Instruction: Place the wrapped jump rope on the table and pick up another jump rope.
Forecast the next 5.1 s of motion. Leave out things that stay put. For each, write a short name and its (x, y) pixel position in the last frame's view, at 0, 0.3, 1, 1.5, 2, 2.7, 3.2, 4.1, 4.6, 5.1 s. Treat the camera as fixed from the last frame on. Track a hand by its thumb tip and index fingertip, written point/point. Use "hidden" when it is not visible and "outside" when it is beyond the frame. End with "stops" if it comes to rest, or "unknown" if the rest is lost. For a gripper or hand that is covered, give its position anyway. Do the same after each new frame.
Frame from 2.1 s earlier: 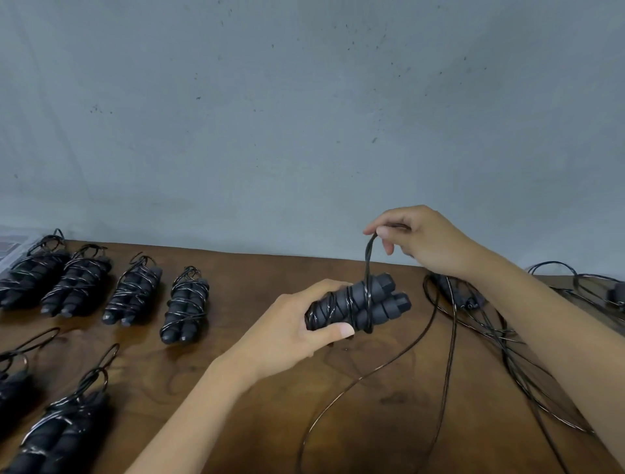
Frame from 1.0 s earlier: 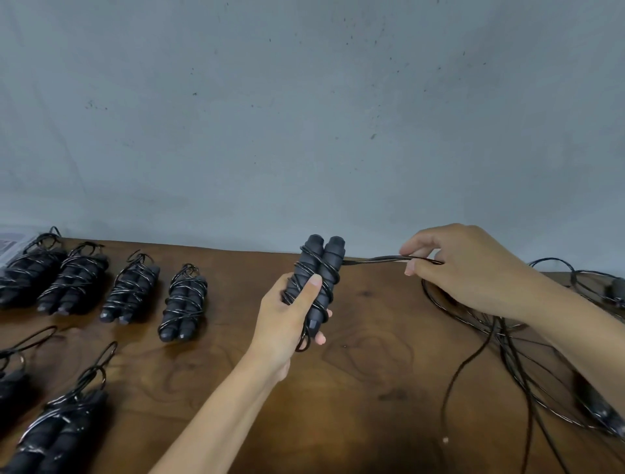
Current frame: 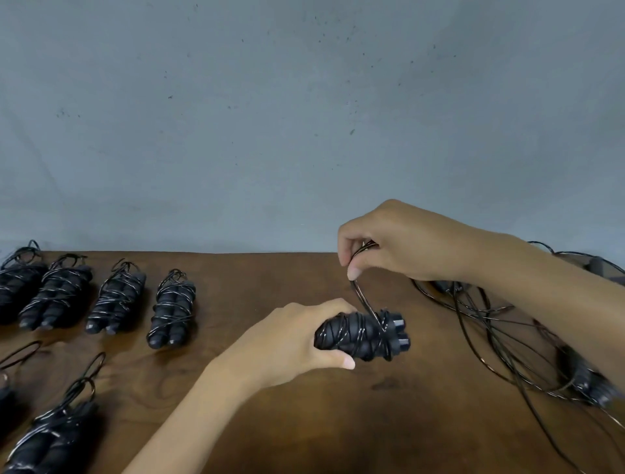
black jump rope with foam handles: (361, 335) (373, 336) (330, 295) (239, 282) (239, 281) (258, 285) (260, 280) (280, 281) (280, 282) (299, 279)
left hand: (357, 361)/(358, 322) (369, 363)/(344, 290) (334, 325)/(324, 294) (250, 290)/(248, 287) (256, 293)/(251, 289) (282, 307)/(270, 282) (285, 309)/(278, 285) (302, 310)/(297, 288) (305, 314)/(308, 308) (315, 309)/(311, 295)
right hand: (346, 270)/(347, 265) (346, 285)/(346, 277) (339, 301)/(345, 331) (291, 302)/(276, 327) (258, 330)/(242, 353) (276, 331)/(274, 349) (278, 325)/(274, 372) (301, 320)/(299, 299) (311, 319)/(318, 322) (325, 325)/(327, 332)

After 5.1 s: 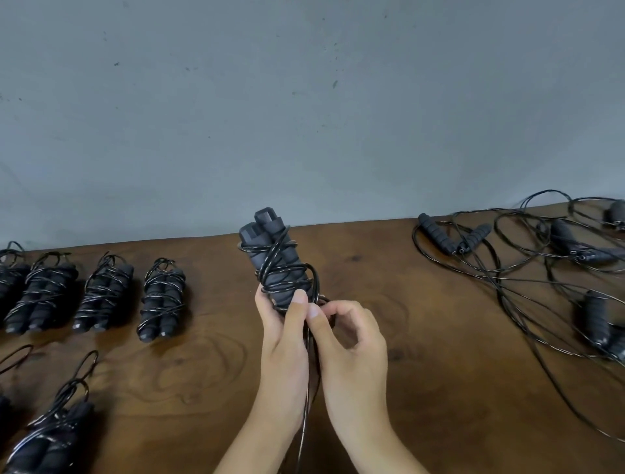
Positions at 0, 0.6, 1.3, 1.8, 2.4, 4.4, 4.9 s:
black jump rope with foam handles: (278, 262) (280, 269) (301, 324) (313, 342) (319, 328) (334, 340) (312, 290)
left hand: (300, 294)/(295, 278) (303, 289)/(290, 268) (277, 253)/(303, 304) (352, 294)/(345, 306) (340, 273)/(342, 292) (370, 350)/(346, 319) (343, 287)/(326, 267)
right hand: (311, 311)/(313, 318) (314, 307)/(315, 306) (340, 320)/(347, 302) (337, 326)/(340, 295) (359, 302)/(357, 310) (359, 295)/(342, 283) (328, 260)/(329, 264)

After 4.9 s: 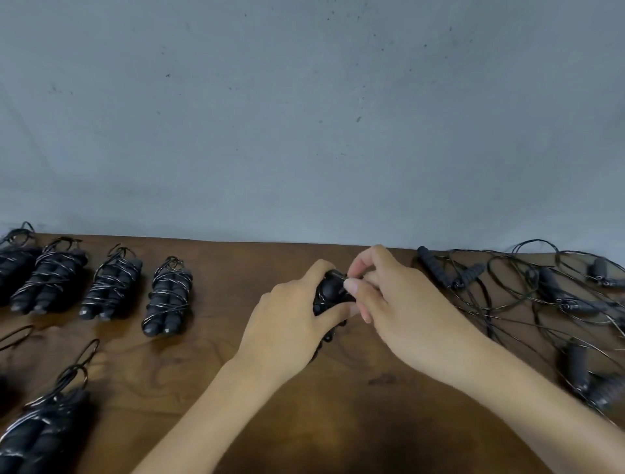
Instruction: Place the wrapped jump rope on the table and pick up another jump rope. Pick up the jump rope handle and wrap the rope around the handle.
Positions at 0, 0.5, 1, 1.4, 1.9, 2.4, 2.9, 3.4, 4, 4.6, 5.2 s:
black jump rope with foam handles: (330, 301) (330, 319) (320, 310) (307, 300) (327, 311) (322, 307) (326, 300) (338, 311) (311, 332) (207, 368) (148, 452)
left hand: (358, 302)/(343, 282) (355, 291)/(343, 273) (329, 269)/(327, 273) (307, 253)/(304, 259) (332, 270)/(327, 274) (330, 277)/(323, 275) (341, 288)/(331, 283) (355, 299)/(342, 295) (336, 321)/(321, 313) (237, 320)/(237, 325) (152, 394)/(157, 400)
right hand: (349, 275)/(349, 278) (358, 280)/(363, 273) (345, 271)/(364, 253) (376, 278)/(364, 269) (394, 275)/(380, 267) (367, 284)/(365, 265) (357, 286)/(351, 274) (372, 306)/(353, 255) (328, 299)/(326, 305) (277, 284)/(273, 290) (205, 355)/(194, 359)

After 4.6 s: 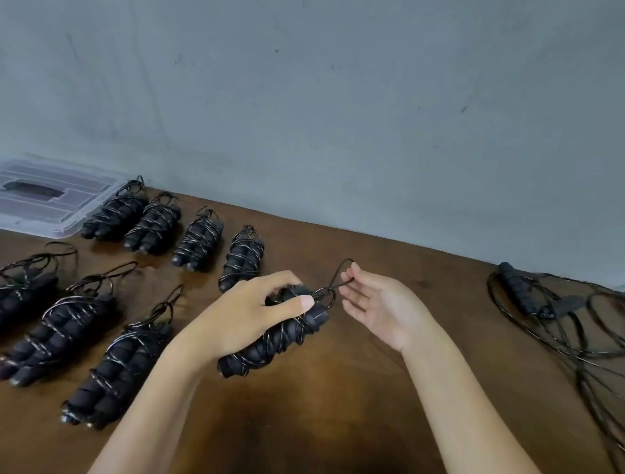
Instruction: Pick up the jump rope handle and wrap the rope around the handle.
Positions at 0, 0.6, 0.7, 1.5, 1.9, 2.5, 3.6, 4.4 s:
black jump rope with foam handles: (275, 334) (209, 394) (207, 394) (212, 372) stops
black jump rope with foam handles: (535, 298) (535, 298) (535, 298) (535, 298) (535, 298) (535, 298) (537, 292) (539, 225)
left hand: (311, 296)/(307, 301) (223, 345)/(223, 351) (219, 343)/(215, 345) (333, 307)/(328, 304) (440, 332)/(432, 332) (545, 325)/(529, 324) (552, 308)/(534, 308) (602, 251)/(572, 256)
right hand: (349, 270)/(345, 275) (269, 322)/(258, 324) (269, 324)/(258, 326) (365, 321)/(353, 320) (494, 359)/(479, 354) (562, 342)/(548, 336) (607, 334)/(604, 320) (615, 338)/(604, 329)

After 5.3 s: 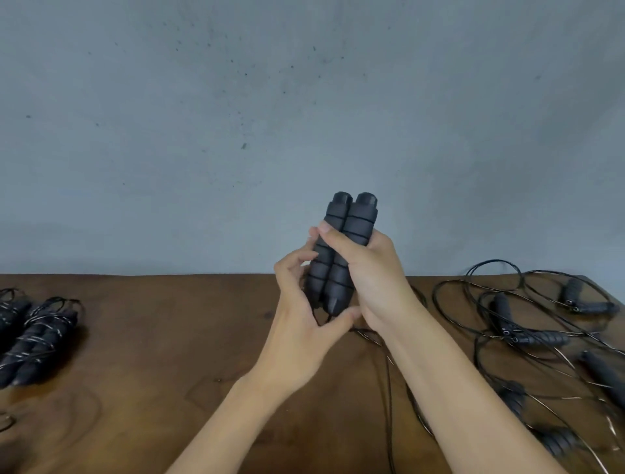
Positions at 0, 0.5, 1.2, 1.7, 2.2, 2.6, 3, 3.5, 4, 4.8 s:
black jump rope with foam handles: (342, 254) (291, 226) (278, 238) (277, 249) (268, 241) (243, 235) (208, 220) (233, 216) (229, 249) (226, 251)
left hand: (355, 306)/(319, 256) (273, 241)/(318, 247) (271, 257)/(311, 277) (288, 282)/(306, 294) (268, 279)/(278, 291) (241, 269)/(240, 278) (206, 248)/(199, 257) (237, 245)/(230, 253) (243, 269)/(262, 289) (238, 273)/(258, 291)
right hand: (323, 228)/(322, 235) (258, 202)/(255, 199) (243, 207)/(244, 220) (356, 237)/(346, 248) (345, 391)/(359, 377) (398, 349)/(390, 357) (424, 322)/(418, 326) (396, 260)/(388, 265) (324, 316)/(331, 303) (259, 378)/(274, 400)

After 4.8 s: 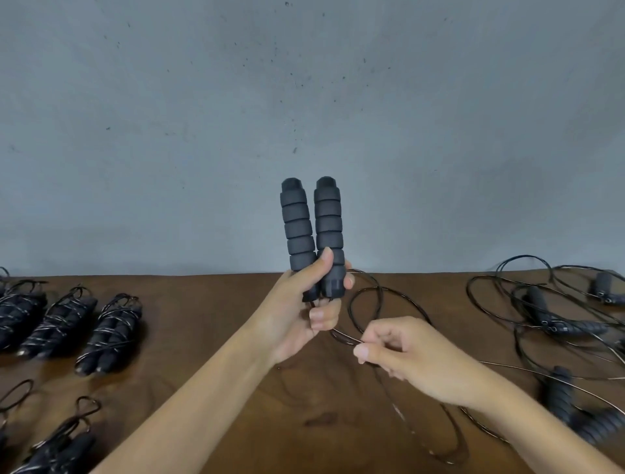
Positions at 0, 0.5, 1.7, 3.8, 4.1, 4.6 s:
black jump rope with foam handles: (313, 238) (307, 251) (324, 273) (375, 312) (353, 306) (324, 309)
left hand: (334, 254)/(348, 272) (321, 264)/(335, 283) (339, 289)/(351, 307) (375, 339)/(380, 343) (361, 328)/(363, 332) (342, 334)/(344, 340)
right hand: (354, 348)/(370, 367) (398, 312)/(409, 316) (393, 278)/(390, 280) (385, 327)/(395, 343) (367, 347)/(369, 371) (369, 364)/(363, 369)

